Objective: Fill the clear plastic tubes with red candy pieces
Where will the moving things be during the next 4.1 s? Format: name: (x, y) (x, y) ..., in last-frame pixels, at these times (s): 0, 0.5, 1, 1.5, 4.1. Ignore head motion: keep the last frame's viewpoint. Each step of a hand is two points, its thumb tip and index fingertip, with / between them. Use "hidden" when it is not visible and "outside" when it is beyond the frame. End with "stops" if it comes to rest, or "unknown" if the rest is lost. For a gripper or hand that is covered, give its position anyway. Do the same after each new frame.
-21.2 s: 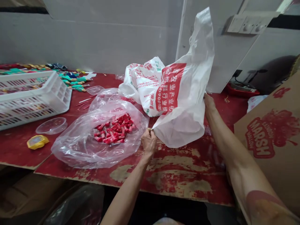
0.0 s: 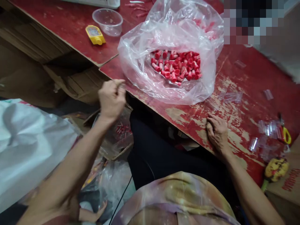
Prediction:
left hand: (121, 85)/(124, 83) (153, 88)/(152, 86) stops
right hand: (208, 123)/(206, 119) (208, 121)/(207, 117) (207, 122)/(206, 118) (207, 123)/(206, 118) (209, 144)/(207, 142)

